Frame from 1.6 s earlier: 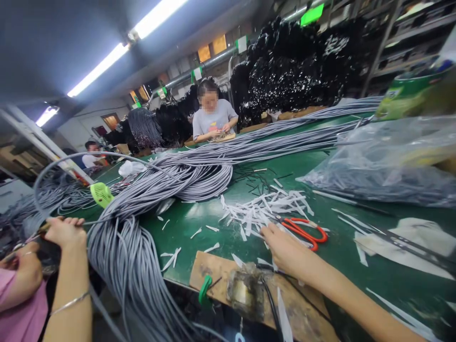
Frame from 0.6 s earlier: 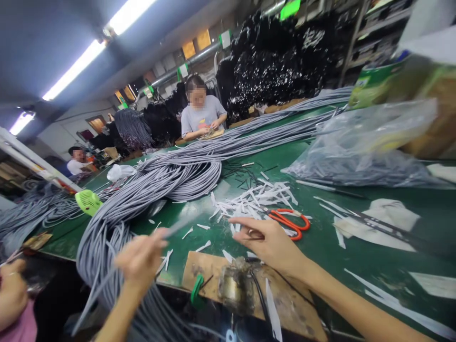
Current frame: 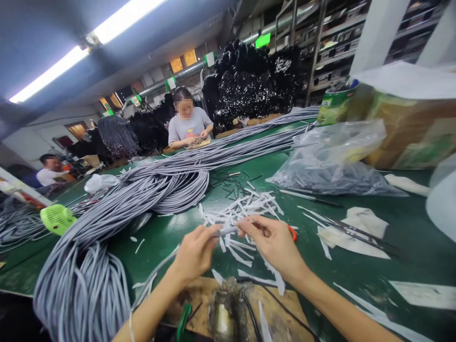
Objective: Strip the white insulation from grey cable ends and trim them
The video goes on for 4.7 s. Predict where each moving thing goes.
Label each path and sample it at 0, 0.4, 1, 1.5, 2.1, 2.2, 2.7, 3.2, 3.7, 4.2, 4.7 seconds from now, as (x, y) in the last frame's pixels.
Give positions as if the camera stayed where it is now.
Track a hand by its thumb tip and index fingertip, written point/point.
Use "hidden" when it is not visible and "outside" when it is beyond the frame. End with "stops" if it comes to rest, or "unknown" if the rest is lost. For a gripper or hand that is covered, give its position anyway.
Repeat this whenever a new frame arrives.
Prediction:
grey cable: (165, 261) (180, 266) (180, 273) (176, 275) (175, 276) (174, 269) (173, 278) (175, 271) (173, 270) stops
thin metal blade: (262, 229) (270, 216) (265, 221) hidden hidden hidden hidden hidden hidden hidden hidden
white insulation strip: (232, 229) (243, 224) (239, 227) (231, 223) (234, 228) (233, 232) (231, 229) (230, 226) (230, 228) (231, 227) hidden
left hand: (212, 237)/(220, 227) (236, 230)/(240, 227) (234, 235)/(241, 230) (225, 229)/(231, 217) (229, 234)/(237, 226) (228, 235)/(233, 223) (222, 228)/(230, 230) (226, 228)/(229, 227) (226, 231)/(229, 229) (227, 231)/(228, 228) (223, 229)/(227, 230)
right hand: (238, 220)/(238, 231) (244, 210)/(246, 220) (242, 212)/(244, 220) (236, 227)/(236, 239) (236, 233)/(232, 238) (236, 230)/(233, 238) (225, 256)/(224, 264) (237, 226)/(236, 233) (236, 226)/(235, 233) (237, 229)/(237, 236) (231, 244)/(228, 253)

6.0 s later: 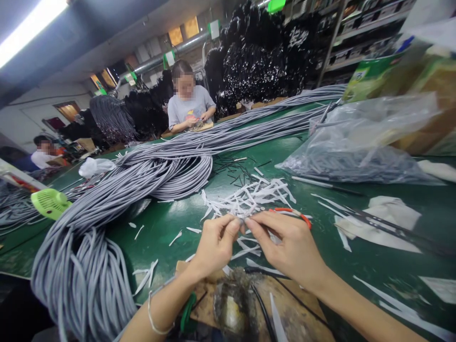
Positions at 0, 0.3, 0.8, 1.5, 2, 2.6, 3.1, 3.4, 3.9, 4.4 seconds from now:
grey cable: (182, 265) (174, 270) (175, 271) (175, 271) (179, 268) (175, 272) (176, 270) (174, 261) (175, 256) (178, 270)
thin metal blade: hidden hidden hidden hidden (259, 219) (291, 200) hidden hidden hidden (268, 216)
white insulation strip: (242, 221) (241, 220) (241, 217) (246, 219) (240, 214) (238, 212) (238, 215) (238, 217) (238, 220) (238, 209)
left hand: (240, 220)/(240, 239) (227, 206)/(230, 221) (235, 219)/(242, 226) (237, 223)/(241, 223) (235, 221)/(239, 218) (235, 216)/(237, 221) (234, 216)/(236, 219) (232, 219)/(233, 218) (233, 223)/(236, 223) (232, 215)/(235, 219)
right hand: (251, 217)/(248, 230) (242, 241)/(239, 250) (252, 216)/(249, 221) (256, 213)/(266, 236) (239, 219)/(236, 218) (270, 197)/(266, 198) (246, 216)/(244, 233) (246, 217)/(250, 238) (246, 218)/(252, 240) (243, 213)/(251, 207)

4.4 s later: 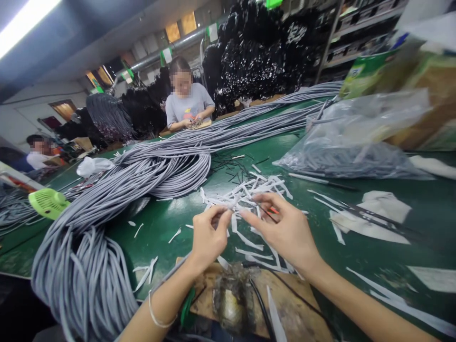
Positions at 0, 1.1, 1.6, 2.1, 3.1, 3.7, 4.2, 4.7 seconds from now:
grey cable: (178, 265) (186, 256) (177, 269) (227, 225) (236, 228) (230, 216) (238, 234) (175, 254)
thin metal blade: (266, 212) (255, 221) (256, 223) hidden hidden hidden hidden hidden
white insulation strip: (237, 205) (237, 214) (234, 209) (230, 210) (248, 214) (233, 209) (248, 231) (248, 228)
left hand: (231, 212)/(234, 215) (236, 213)/(235, 223) (239, 216)/(235, 212) (229, 205)/(230, 219) (239, 220)/(233, 241) (231, 214)/(235, 202) (248, 235)/(252, 252) (240, 229)/(245, 229)
right hand: (242, 209)/(250, 203) (238, 216)/(239, 213) (238, 220)/(236, 228) (236, 222)/(237, 230) (252, 212)/(244, 192) (239, 230)/(235, 244) (243, 214)/(246, 230) (246, 210)/(263, 234)

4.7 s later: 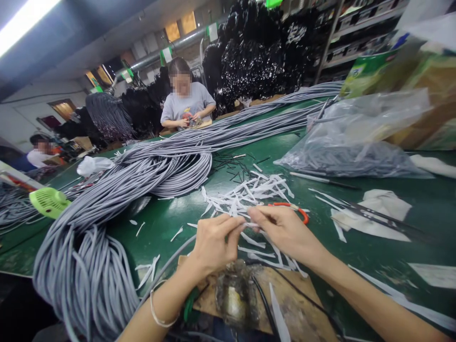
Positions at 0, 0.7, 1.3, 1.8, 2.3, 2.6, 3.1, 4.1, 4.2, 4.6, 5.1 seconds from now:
grey cable: (178, 252) (178, 260) (173, 267) (237, 220) (236, 219) (183, 245) (180, 262) (172, 266) (172, 265) (178, 259) (176, 260)
red-handled scissors: (286, 209) (286, 209) (286, 209) (286, 209) (286, 209) (286, 209) (286, 209) (263, 220) (263, 223) (260, 226) (272, 209)
thin metal blade: hidden hidden (264, 211) (260, 214) (268, 217) (281, 206) (300, 191) hidden hidden hidden hidden
white insulation strip: (250, 225) (240, 215) (242, 217) (243, 221) (243, 216) (251, 222) (244, 209) (221, 202) (222, 203) hidden hidden
left hand: (242, 226)/(247, 227) (235, 215)/(236, 232) (239, 218)/(244, 233) (238, 220)/(243, 230) (240, 217)/(247, 229) (244, 228)/(251, 227) (236, 218)/(237, 206) (219, 213)/(216, 227) (217, 213)/(217, 229) (225, 222)/(237, 237) (230, 211)/(228, 231)
right hand: (248, 208)/(265, 231) (243, 216)/(250, 239) (247, 210)/(250, 217) (245, 222)/(252, 232) (248, 211)/(252, 229) (251, 208)/(268, 226) (271, 188)/(281, 204) (253, 213)/(253, 213) (243, 219)/(258, 222) (237, 222)/(261, 230) (253, 204)/(264, 212)

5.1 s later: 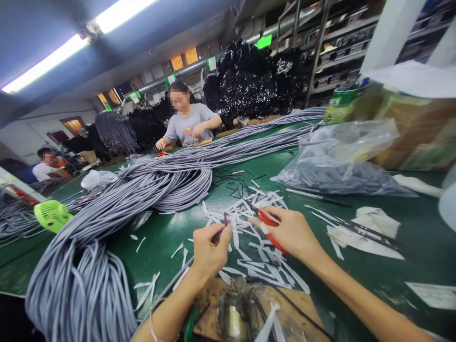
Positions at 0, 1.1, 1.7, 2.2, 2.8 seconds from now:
grey cable: (178, 275) (229, 234) (221, 237) (180, 276) (181, 277)
red-handled scissors: (268, 224) (272, 227) (274, 223) (258, 239) (255, 244)
left hand: (230, 226)/(228, 246) (242, 232)/(239, 231) (234, 234)/(233, 235) (220, 238)/(224, 251) (225, 243)/(233, 254)
right hand: (251, 219)/(262, 228) (243, 220)/(257, 222) (252, 215)/(262, 224) (241, 232)/(262, 245) (243, 236)/(252, 245)

